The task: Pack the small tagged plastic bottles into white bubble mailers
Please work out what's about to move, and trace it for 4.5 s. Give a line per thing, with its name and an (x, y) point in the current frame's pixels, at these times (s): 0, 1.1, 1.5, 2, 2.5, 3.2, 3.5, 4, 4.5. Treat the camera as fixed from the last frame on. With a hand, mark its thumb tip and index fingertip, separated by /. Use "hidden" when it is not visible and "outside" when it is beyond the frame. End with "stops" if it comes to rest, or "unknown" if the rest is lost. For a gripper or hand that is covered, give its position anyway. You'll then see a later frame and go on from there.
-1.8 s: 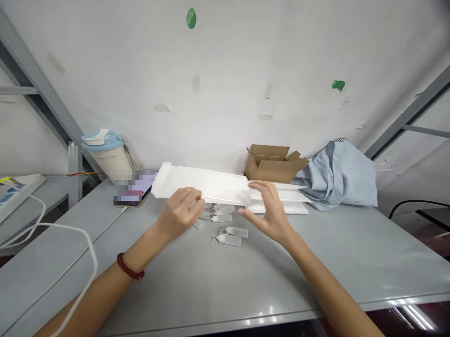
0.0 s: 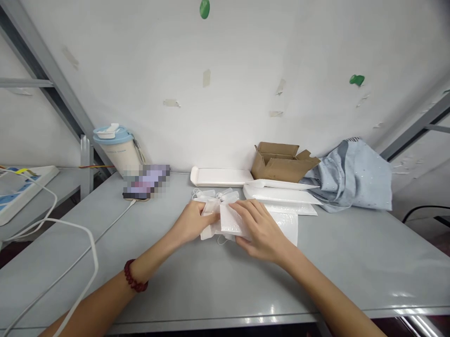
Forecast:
white bubble mailer: (252, 223) (269, 211) (264, 214) (266, 219) (276, 205) (265, 211) (259, 217) (256, 222) (251, 222)
small tagged plastic bottle: (244, 230) (244, 230) (244, 230) (244, 230) (244, 230) (215, 200) (218, 209) hidden hidden
left hand: (223, 216)/(212, 223) (210, 207)/(205, 210) (214, 202)/(211, 207) (223, 213)/(229, 217) (230, 229)/(229, 228) (207, 198)/(205, 204) (221, 212)/(222, 215) (223, 218)/(229, 221) (217, 205)/(219, 206)
right hand: (241, 234)/(228, 206) (254, 215)/(245, 195) (250, 221)/(239, 200) (250, 224)/(237, 204) (262, 200)/(263, 180) (252, 215)/(244, 194) (248, 225)/(234, 204) (246, 230)/(231, 208) (239, 225)/(225, 211)

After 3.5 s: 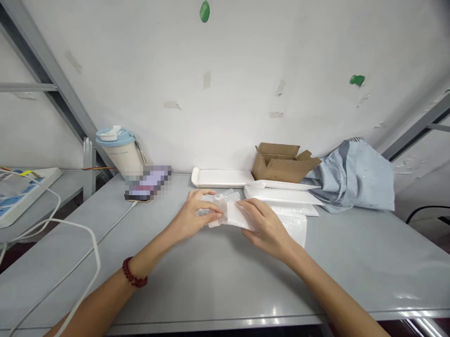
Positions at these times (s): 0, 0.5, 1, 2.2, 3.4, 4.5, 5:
white bubble mailer: (260, 218) (257, 223) (253, 222) (268, 203) (283, 186) stops
left hand: (222, 213)/(223, 216) (223, 218)/(230, 222) (218, 206)/(219, 207) (224, 209)/(215, 222) (255, 183)/(255, 188) (220, 186)/(217, 179) (224, 186)/(223, 180)
right hand: (249, 225)/(235, 205) (247, 231)/(232, 209) (240, 226)/(226, 211) (262, 203)/(264, 191) (284, 185)/(292, 183) (277, 184)/(282, 180) (274, 185)/(280, 182)

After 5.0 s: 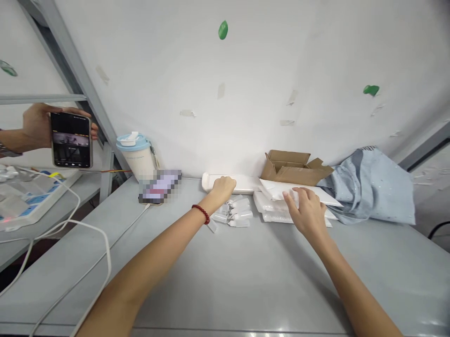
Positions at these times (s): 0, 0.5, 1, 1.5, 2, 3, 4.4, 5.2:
white bubble mailer: (232, 183) (229, 175) (224, 185) (259, 231) (257, 225) (265, 226) (277, 220) (279, 215)
left hand: (234, 192)/(232, 185) (220, 175)/(222, 174) (208, 194)/(214, 200) (247, 242)/(251, 246) (225, 206)/(228, 199) (231, 217)/(220, 228) (224, 203)/(225, 201) (225, 228)/(219, 228)
right hand: (286, 193)/(291, 190) (281, 196)/(287, 192) (271, 211)/(271, 191) (250, 250)/(248, 202) (252, 243)/(246, 207) (257, 232)/(249, 215) (261, 224)/(256, 208) (262, 218)/(261, 201)

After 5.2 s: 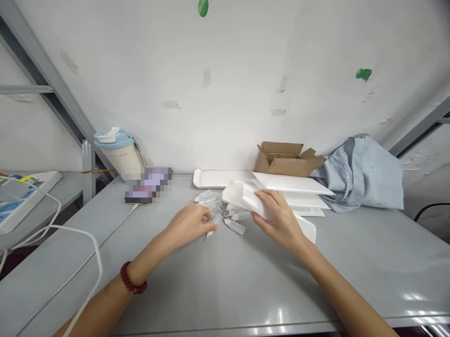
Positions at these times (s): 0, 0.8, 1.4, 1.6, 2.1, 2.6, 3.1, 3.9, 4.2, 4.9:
white bubble mailer: (269, 210) (262, 219) (265, 219) (266, 222) (267, 226) (279, 208) (272, 212) (269, 217) (269, 220) (265, 222)
small tagged plastic bottle: (214, 223) (214, 203) (223, 203) hidden hidden hidden hidden hidden hidden hidden
small tagged plastic bottle: hidden hidden hidden hidden hidden (212, 208) (208, 205) (219, 201) (222, 202) hidden
left hand: (216, 225)/(210, 225) (219, 202)/(219, 206) (221, 209)/(228, 199) (218, 210)/(225, 209) (218, 216)/(226, 220) (208, 209)/(211, 206) (211, 205)/(209, 201) (211, 195)/(214, 197) (217, 202)/(219, 199) (224, 209)/(228, 221)
right hand: (255, 212)/(252, 195) (248, 223)/(242, 204) (248, 221)/(242, 204) (248, 224)/(240, 209) (247, 226)/(238, 209) (261, 208)/(258, 191) (255, 214)/(251, 198) (252, 220)/(246, 202) (250, 222)/(245, 203) (249, 225)/(243, 205)

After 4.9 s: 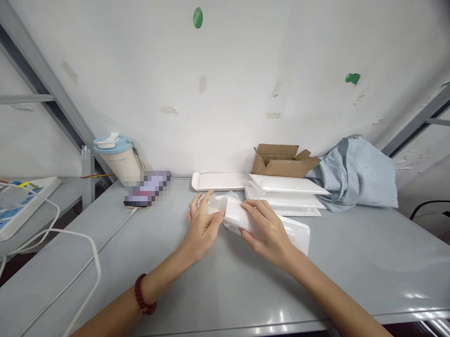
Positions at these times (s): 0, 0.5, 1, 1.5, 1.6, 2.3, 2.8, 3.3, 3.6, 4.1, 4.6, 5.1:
white bubble mailer: (262, 223) (255, 221) (259, 227) (261, 228) (262, 228) (272, 227) (275, 228) (290, 208) (295, 183) (293, 180) stops
left hand: (221, 211)/(226, 222) (219, 205)/(223, 209) (218, 207)/(217, 223) (222, 211)/(229, 218) (222, 209)/(229, 220) (227, 226)/(239, 218) (232, 229)/(239, 229) (254, 211)/(249, 224) (269, 182)/(261, 189) (266, 174)/(267, 180) (230, 185)/(229, 184) (221, 186)/(221, 185)
right hand: (245, 226)/(239, 206) (244, 225)/(238, 203) (243, 230)/(225, 215) (240, 228)/(229, 216) (240, 227)/(230, 216) (249, 223)/(238, 212) (247, 233)/(234, 229) (259, 206)/(264, 201) (277, 189)/(283, 183) (289, 183)/(290, 183) (293, 186)/(289, 182) (294, 188)/(286, 183)

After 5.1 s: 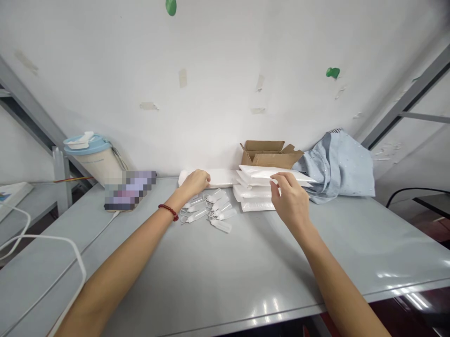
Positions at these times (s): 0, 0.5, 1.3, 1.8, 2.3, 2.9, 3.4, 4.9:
white bubble mailer: (210, 178) (210, 178) (179, 178) (223, 227) (228, 229) (237, 237) (232, 231) (244, 232)
left hand: (208, 184)/(209, 183) (205, 182)/(208, 186) (166, 184)/(179, 180) (217, 244)/(224, 235) (187, 199)/(187, 182) (211, 233)/(216, 223) (209, 231)/(204, 234) (201, 220)/(207, 215)
right hand: (277, 183)/(270, 179) (276, 182)/(272, 179) (280, 185)/(270, 179) (218, 252)/(220, 202) (228, 246)/(218, 207) (220, 257)/(206, 218) (226, 248)/(211, 213) (235, 237)/(223, 214)

